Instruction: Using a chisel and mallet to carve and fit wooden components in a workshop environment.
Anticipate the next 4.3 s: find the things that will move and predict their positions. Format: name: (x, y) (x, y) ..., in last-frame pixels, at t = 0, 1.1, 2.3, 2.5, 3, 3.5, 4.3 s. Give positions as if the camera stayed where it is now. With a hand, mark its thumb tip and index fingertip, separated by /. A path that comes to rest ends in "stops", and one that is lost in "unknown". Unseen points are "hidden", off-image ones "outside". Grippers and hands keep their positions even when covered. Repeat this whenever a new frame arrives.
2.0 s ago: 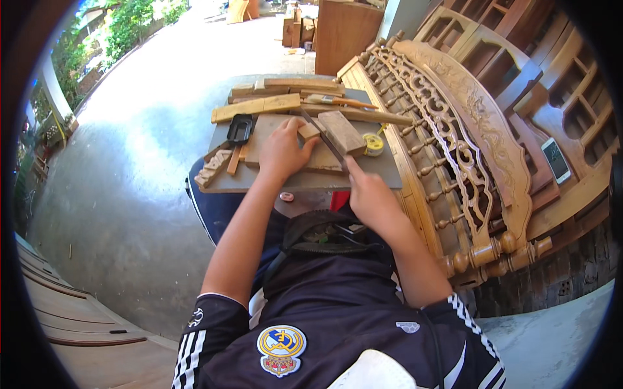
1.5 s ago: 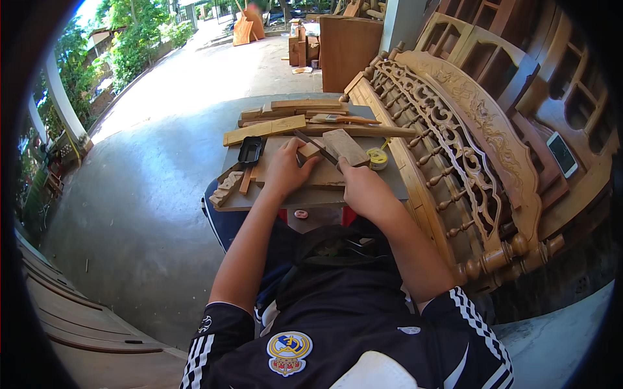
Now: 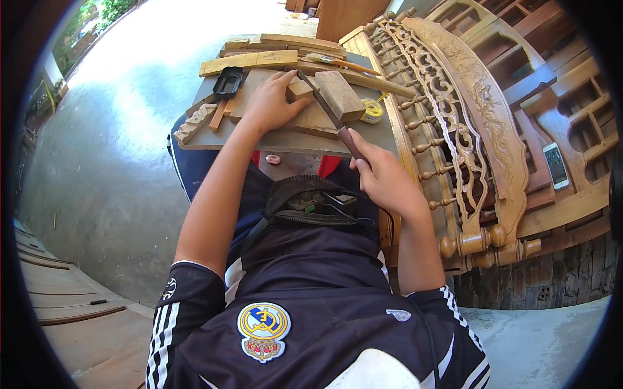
small hand saw with brown handle: (338, 124) (340, 118) (324, 105) (329, 115) (326, 115) (309, 105) (332, 130)
small wooden cube block: (300, 89) (310, 88) (302, 90) (299, 87) (292, 85) (280, 86) (288, 87)
left hand: (307, 102)/(293, 69) (318, 106)/(300, 73) (308, 105)/(296, 85) (303, 100)/(291, 82) (296, 99)/(286, 77) (282, 95)/(276, 76) (287, 91)/(281, 60)
right hand: (360, 163)/(351, 133) (357, 142)/(355, 122) (338, 133)/(330, 113) (341, 148)/(332, 124) (320, 158)/(327, 131) (307, 132)/(308, 110) (328, 171)/(331, 148)

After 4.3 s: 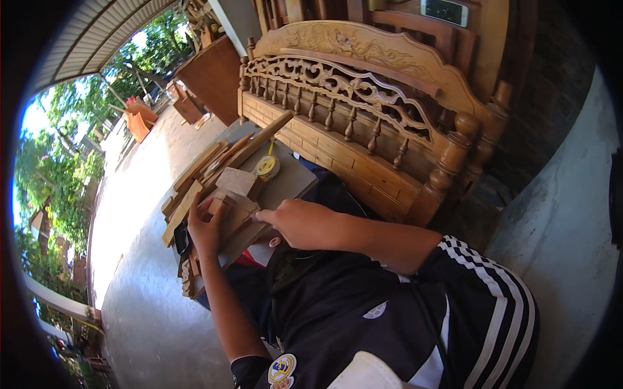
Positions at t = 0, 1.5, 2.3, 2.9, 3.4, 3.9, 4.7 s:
small hand saw with brown handle: (253, 213) (234, 201) (251, 211) (237, 207) (235, 201) (233, 201) (256, 210)
left hand: (219, 207)/(197, 193) (228, 201)/(210, 202) (224, 203)/(207, 206) (228, 202)/(210, 205) (230, 201)/(213, 202) (231, 200)/(213, 202) (226, 201)/(209, 206)
right hand: (277, 239)/(266, 223) (258, 210)/(244, 203) (272, 216)/(254, 214) (268, 214)/(251, 210) (262, 213)/(246, 203) (259, 208)/(244, 202) (278, 217)/(262, 211)

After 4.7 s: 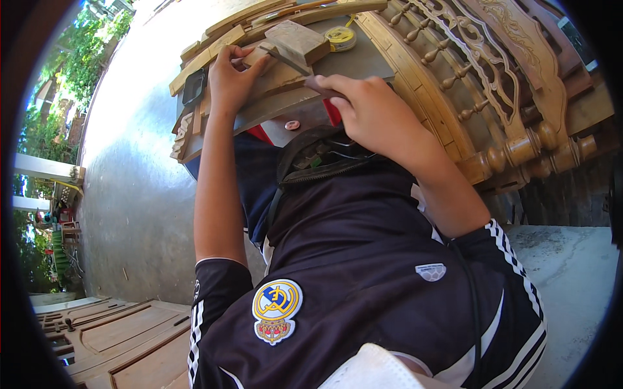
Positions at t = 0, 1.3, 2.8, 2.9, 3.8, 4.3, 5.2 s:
small hand saw with brown handle: (308, 76) (334, 32) (415, 57) (417, 56) (419, 72) (417, 73) (406, 78)
small wooden cube block: (256, 57) (292, 3) (385, 25) (387, 24) (390, 35) (387, 38) (375, 46)
paintbrush with orange wooden handle: (290, 12) (290, 12) hidden hidden (232, 32) (242, 56) (185, 80)
left hand: (266, 58)/(243, 58) (246, 55)/(243, 69) (321, 22)/(305, 7) (321, 13)/(305, 3) (230, 33)/(227, 33) (242, 61)/(242, 61) (183, 87)/(183, 78)
right hand: (332, 95)/(314, 80) (346, 43)/(333, 35) (434, 74)/(412, 61) (437, 74)/(415, 60) (440, 87)/(419, 73) (438, 89)/(418, 74) (426, 93)/(408, 81)

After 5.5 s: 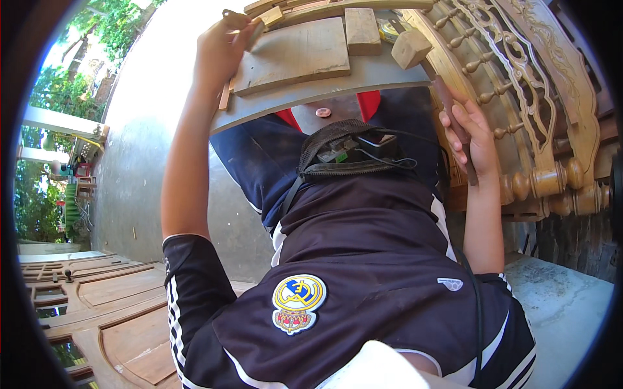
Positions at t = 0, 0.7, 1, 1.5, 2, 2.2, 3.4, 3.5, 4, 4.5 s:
small hand saw with brown handle: (440, 88) (446, 88) (440, 91) (446, 88) (454, 89) (449, 88) (461, 84) stops
small wooden cube block: (411, 49) (419, 50) (410, 53) (420, 51) (428, 53) (423, 52) (434, 45) (440, 48) stops
paintbrush with orange wooden handle: (245, 27) (322, 20) (314, 28) (254, 25) (284, 44) (220, 53) (298, 36) (253, 47) (326, 19) outside
left hand: (252, 28)/(248, 25) (327, 25)/(323, 24) (315, 36)/(315, 36) (254, 22)/(252, 17) (283, 39)/(275, 41) (230, 43)/(218, 46) (295, 36)/(290, 30) (255, 41)/(245, 41) (315, 8)/(307, 7) (338, 1)/outside
right hand: (458, 105)/(443, 88) (465, 110)/(452, 91) (456, 110)/(444, 92) (462, 107)/(450, 91) (470, 107)/(459, 92) (467, 106)/(455, 90) (476, 104)/(465, 87) (479, 105)/(469, 88) (476, 104)/(467, 87) (479, 101)/(471, 83)

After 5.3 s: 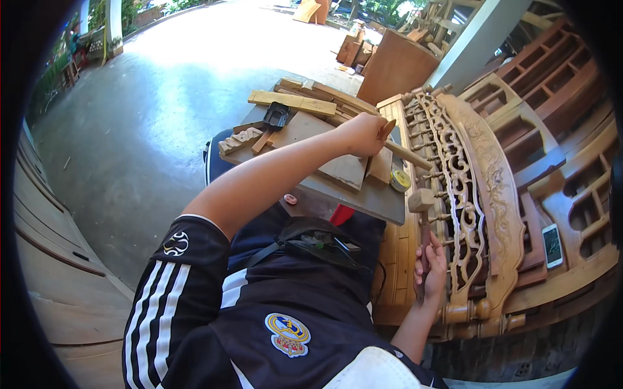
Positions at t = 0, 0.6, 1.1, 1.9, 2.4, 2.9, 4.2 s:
small hand saw with brown handle: (425, 230) (423, 229) (422, 229) (422, 217) (421, 224) (421, 229) (413, 216)
small wooden cube block: (422, 200) (418, 197) (415, 198) (417, 187) (416, 193) (416, 194) (408, 186)
paintbrush with orange wooden handle: (381, 139) (327, 101) (370, 140) (352, 126) (373, 167) (291, 119) (376, 133)
left hand: (383, 140)/(374, 133) (325, 106)/(325, 104) (375, 140)/(367, 140) (327, 139)/(331, 135) (381, 165)/(381, 161) (302, 108)/(298, 102) (382, 133)/(376, 130)
right hand: (430, 246)/(430, 234) (428, 244)/(427, 229) (427, 245)/(426, 231) (432, 238)/(429, 220) (429, 243)/(428, 227) (427, 246)/(425, 229) (418, 239)/(419, 224)

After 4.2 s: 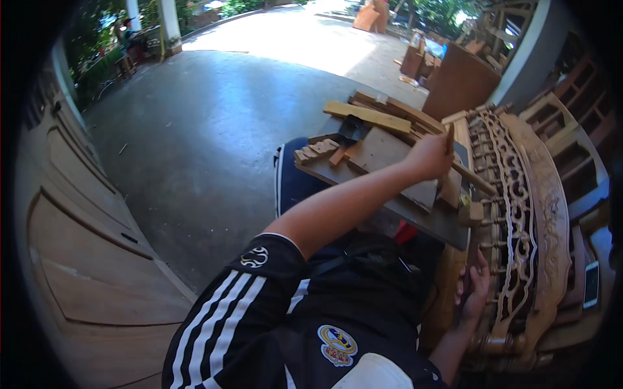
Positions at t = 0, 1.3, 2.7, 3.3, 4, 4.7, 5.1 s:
small hand saw with brown handle: (473, 243) (470, 252) (476, 264) (461, 265) (471, 223) (398, 175) (389, 170)
small wooden cube block: (472, 213) (466, 226) (480, 234) (464, 240) (460, 185) (382, 151) (380, 148)
paintbrush with orange wooden handle: (447, 156) (363, 116) (472, 151) (442, 154) stops
yellow tape measure: (465, 197) (465, 197) (465, 197) (420, 177) (337, 147) (375, 200) (364, 206)
left hand: (452, 156)/(447, 152) (370, 121)/(364, 114) (460, 145)/(464, 142) (445, 203)/(450, 191) (354, 168)/(342, 123) (381, 227)/(388, 183) (372, 229)/(376, 188)
right hand: (475, 268)/(478, 252) (472, 272)/(470, 257) (475, 282)/(479, 267) (453, 274)/(464, 260) (469, 243)/(475, 224) (401, 211)/(405, 186) (393, 201)/(399, 181)

